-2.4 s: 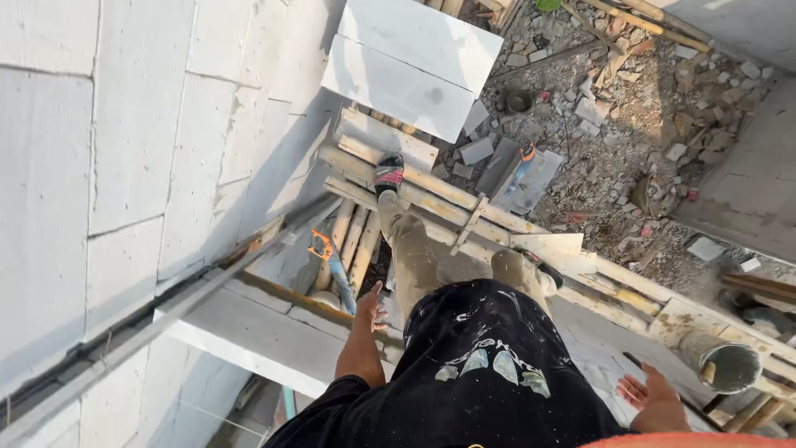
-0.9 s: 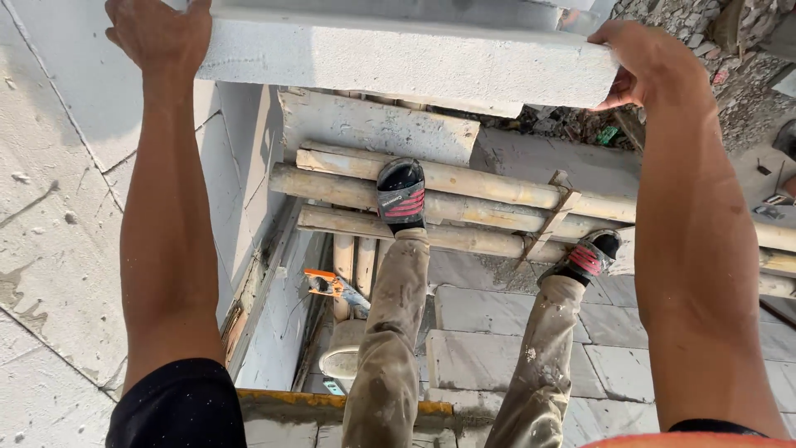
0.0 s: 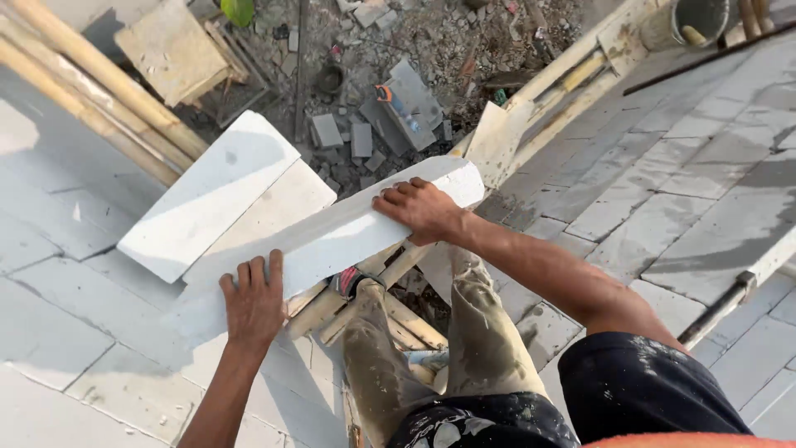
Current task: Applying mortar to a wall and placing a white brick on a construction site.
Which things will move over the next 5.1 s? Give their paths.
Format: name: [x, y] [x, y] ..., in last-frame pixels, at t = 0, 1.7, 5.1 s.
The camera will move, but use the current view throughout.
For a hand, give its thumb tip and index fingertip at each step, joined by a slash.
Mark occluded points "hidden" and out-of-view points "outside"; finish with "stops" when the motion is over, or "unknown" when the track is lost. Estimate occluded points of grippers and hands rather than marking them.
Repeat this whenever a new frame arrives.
white lightweight brick: [330, 243] outside hidden
hatchet with wooden handle: hidden outside [698, 236]
right hand: [415, 232]/[379, 197] outside outside/[795, 240]

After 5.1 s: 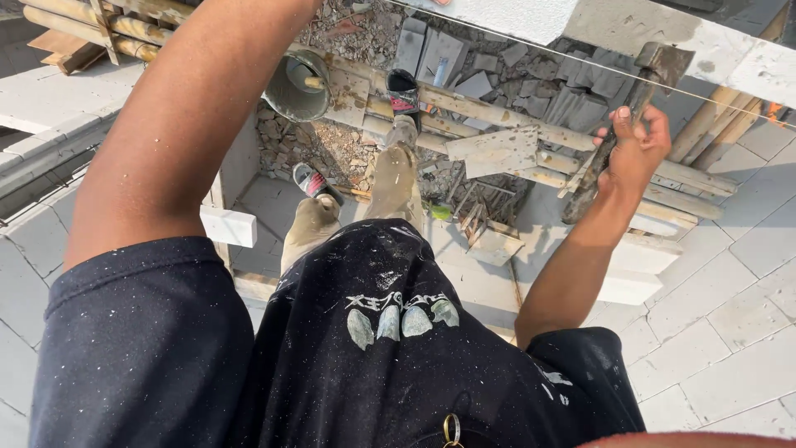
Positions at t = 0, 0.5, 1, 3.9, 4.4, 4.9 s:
hatchet with wooden handle: [622, 124] [565, 66] [507, 144] [563, 116] [529, 81] [509, 112]
right hand: [612, 109]/[632, 110] [558, 58]/[570, 50] [494, 183]/[501, 157] [515, 130]/[498, 104] [422, 168]/[436, 134] [468, 154]/[466, 166]

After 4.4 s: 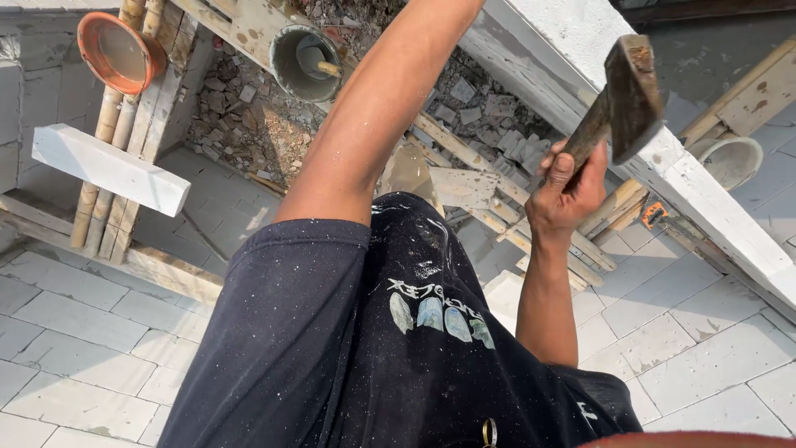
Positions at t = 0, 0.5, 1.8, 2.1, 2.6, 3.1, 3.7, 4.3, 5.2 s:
white lightweight brick: hidden hidden hidden hidden hidden outside outside [627, 49] [627, 49]
hatchet with wooden handle: [603, 118] [503, 191] outside outside outside [425, 42] [620, 146] [748, 264] [786, 254]
right hand: [545, 150]/[564, 127] [541, 159]/[528, 171] outside outside outside [417, 113]/[430, 98] [567, 122]/[562, 119] [631, 258]/[645, 257] unknown

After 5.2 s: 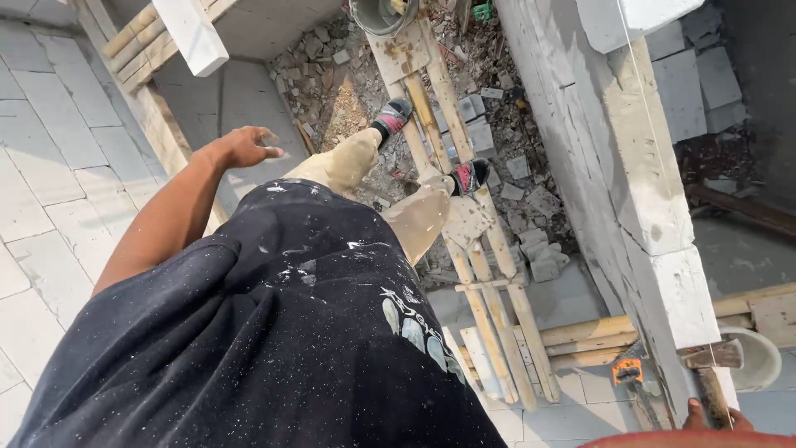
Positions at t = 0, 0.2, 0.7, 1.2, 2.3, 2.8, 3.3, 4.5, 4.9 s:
hatchet with wooden handle: [697, 377] [720, 389] [729, 402] stops
orange water bucket: outside outside outside outside outside outside hidden [349, 384] [347, 430]
left hand: [282, 151]/[274, 137] [288, 153]/[278, 141] [291, 196]/[304, 190] [316, 158]/[330, 159] unknown

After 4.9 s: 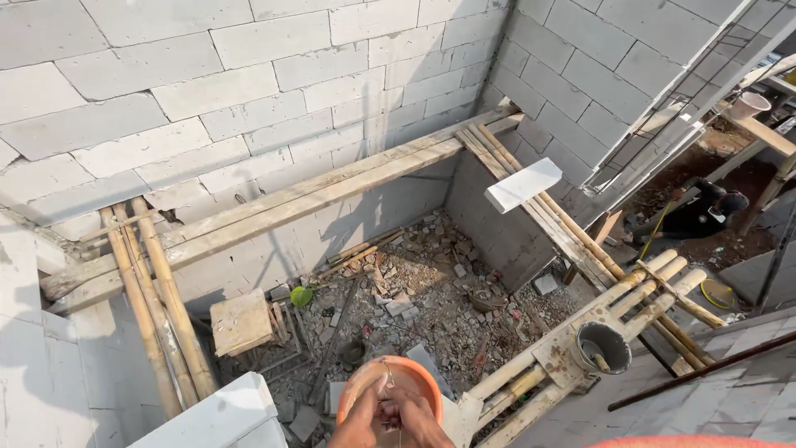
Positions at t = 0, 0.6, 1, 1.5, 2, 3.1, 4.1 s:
orange water bucket: [389, 396] outside outside outside outside outside outside
left hand: [378, 374]/[388, 375] outside outside outside outside outside outside
right hand: [395, 391]/[384, 402] outside outside outside outside outside outside

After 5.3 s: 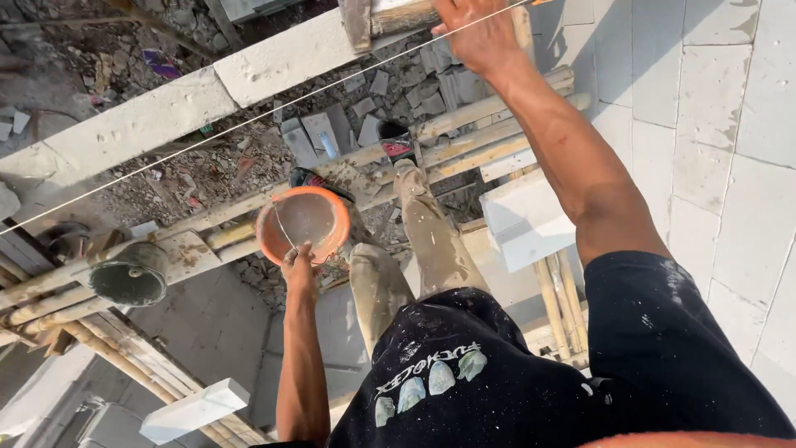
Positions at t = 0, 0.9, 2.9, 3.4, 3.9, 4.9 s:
hatchet with wooden handle: [388, 19] [461, 318] outside outside outside hidden
orange water bucket: [302, 227] [578, 123] [311, 334] [311, 334] [311, 334] hidden
grey mortar bucket: [128, 279] [128, 279] [128, 279] [128, 279] [128, 279] [152, 288]
left hand: [307, 243]/[307, 244] [523, 143]/[502, 137] unknown
right hand: [438, 24]/[442, 4] [464, 307]/[453, 321] outside outside outside unknown

